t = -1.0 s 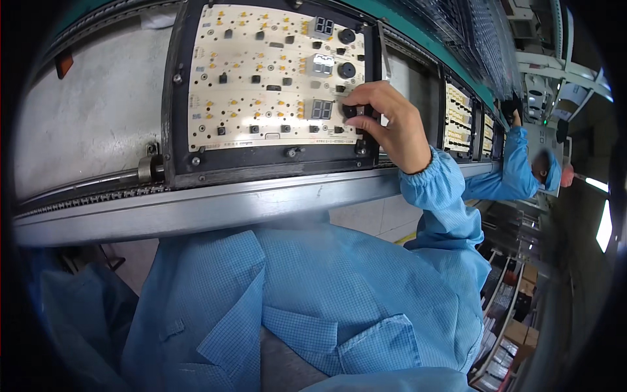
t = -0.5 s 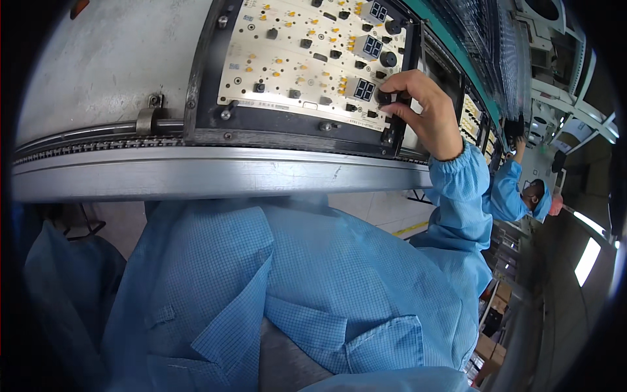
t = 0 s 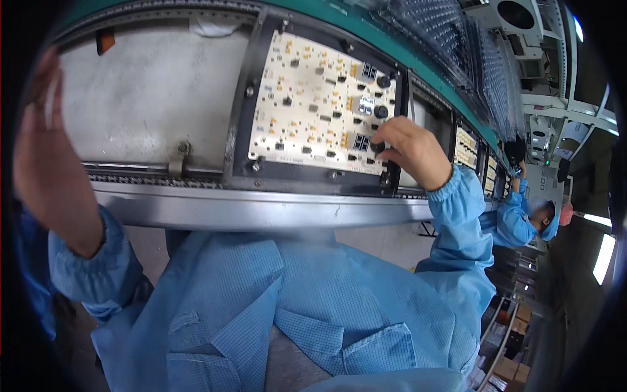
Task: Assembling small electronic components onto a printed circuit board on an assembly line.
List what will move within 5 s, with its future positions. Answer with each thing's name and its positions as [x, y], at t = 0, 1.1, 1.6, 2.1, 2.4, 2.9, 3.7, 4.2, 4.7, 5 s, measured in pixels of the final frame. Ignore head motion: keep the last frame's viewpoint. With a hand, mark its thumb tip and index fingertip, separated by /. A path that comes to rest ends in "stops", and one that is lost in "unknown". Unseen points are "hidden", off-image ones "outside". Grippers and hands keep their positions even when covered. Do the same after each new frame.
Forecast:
cream circuit board in black carrier: [323, 106] [388, 123] [427, 148] [470, 190] stops
cream circuit board in black carrier: hidden hidden hidden hidden hidden [97, 102] [334, 112] stops
round black buzzer: [378, 146] [407, 154] hidden hidden hidden hidden hidden hidden hidden hidden
right hand: [385, 157]/[380, 140] [423, 160]/[449, 141] [455, 173]/[474, 164] [491, 152]/[501, 150] [485, 92]/[491, 79] [456, 33]/[459, 27] [515, 87]/[518, 81] [478, 74]/[482, 66] [454, 42]/[462, 45] [456, 45]/[458, 45]

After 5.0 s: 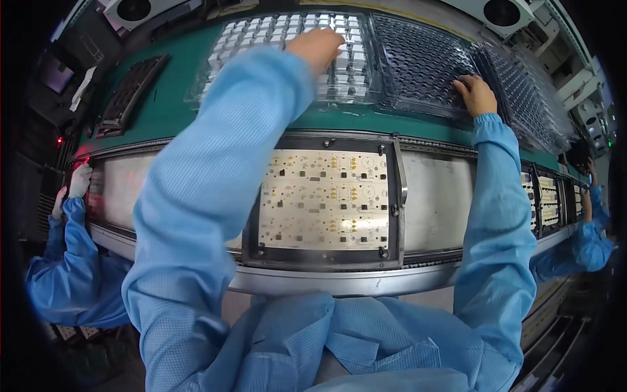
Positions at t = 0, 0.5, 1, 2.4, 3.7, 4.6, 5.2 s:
two-digit LED display: hidden hidden [333, 126] [335, 161] stops
round black buzzer: hidden hidden [430, 192] [371, 159] [370, 163] [365, 159] [365, 159]
left hand: [334, 54]/[339, 48] [334, 48]/[333, 38] [329, 121]/[335, 105] [346, 117]/[340, 112] [372, 49]/[367, 47] [336, 195]/[339, 178] [342, 185]/[346, 174]
right hand: [458, 84]/[462, 82] [474, 93]/[479, 90] [430, 191]/[423, 171] [378, 169]/[371, 152] [380, 169]/[377, 154] [453, 65]/[460, 64] [419, 143]/[415, 125]

